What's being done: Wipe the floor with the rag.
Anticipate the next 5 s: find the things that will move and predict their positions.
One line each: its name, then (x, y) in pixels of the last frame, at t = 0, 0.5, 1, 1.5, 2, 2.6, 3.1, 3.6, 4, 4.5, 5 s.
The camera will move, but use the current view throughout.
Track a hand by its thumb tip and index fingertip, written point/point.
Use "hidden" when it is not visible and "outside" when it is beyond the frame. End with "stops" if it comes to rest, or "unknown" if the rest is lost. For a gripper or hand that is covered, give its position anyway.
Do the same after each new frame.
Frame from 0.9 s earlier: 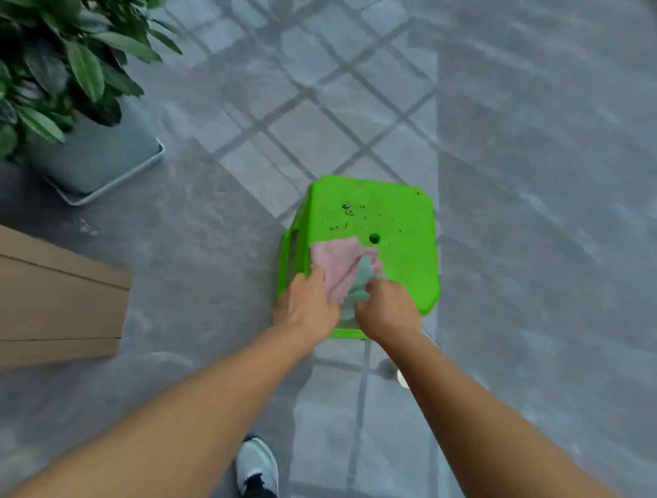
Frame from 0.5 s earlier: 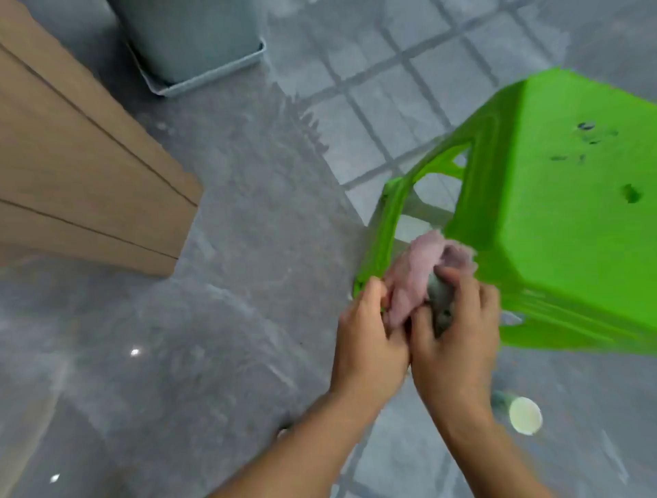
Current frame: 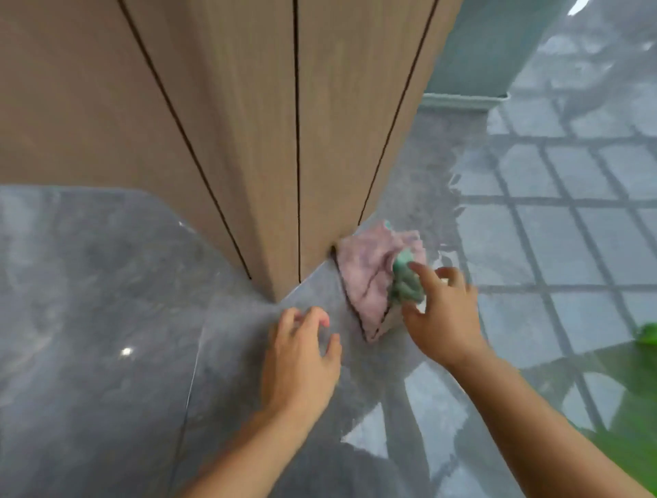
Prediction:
pink and green rag: (380, 277) (305, 340) (349, 309) (383, 330) (429, 296) (430, 273) (417, 240) (211, 379) (166, 269) (142, 246) (405, 241)
left hand: (333, 338)/(327, 328) (253, 411)/(223, 358) (250, 405)/(221, 355) (246, 404)/(221, 355) (166, 406)/(114, 380) (154, 409)/(115, 379) (138, 418)/(113, 381) (137, 420)/(114, 384) (133, 419)/(111, 382) (128, 422)/(105, 384) (129, 421)/(104, 385)
right hand: (407, 295)/(411, 259) (292, 316)/(323, 272) (299, 342)/(314, 297) (344, 353)/(360, 312) (385, 294)/(399, 265) (388, 272)/(397, 250) (394, 248)/(397, 220) (217, 429)/(184, 414) (166, 305)/(146, 278) (122, 273)/(109, 240) (372, 253)/(381, 225)

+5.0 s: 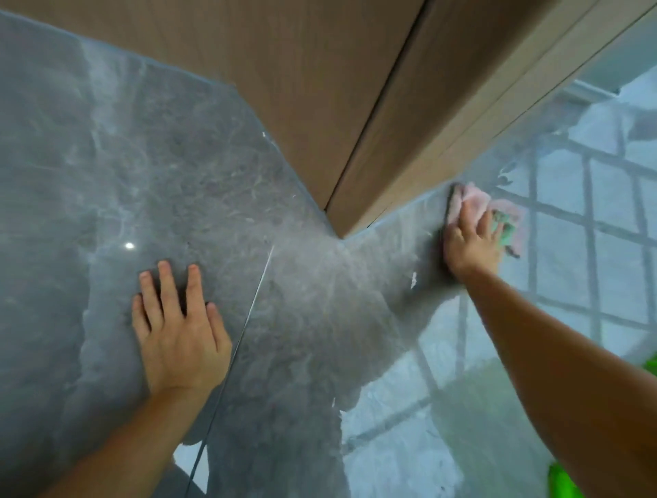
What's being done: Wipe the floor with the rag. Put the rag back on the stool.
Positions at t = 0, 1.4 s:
left hand: (205, 307)/(184, 270) outside

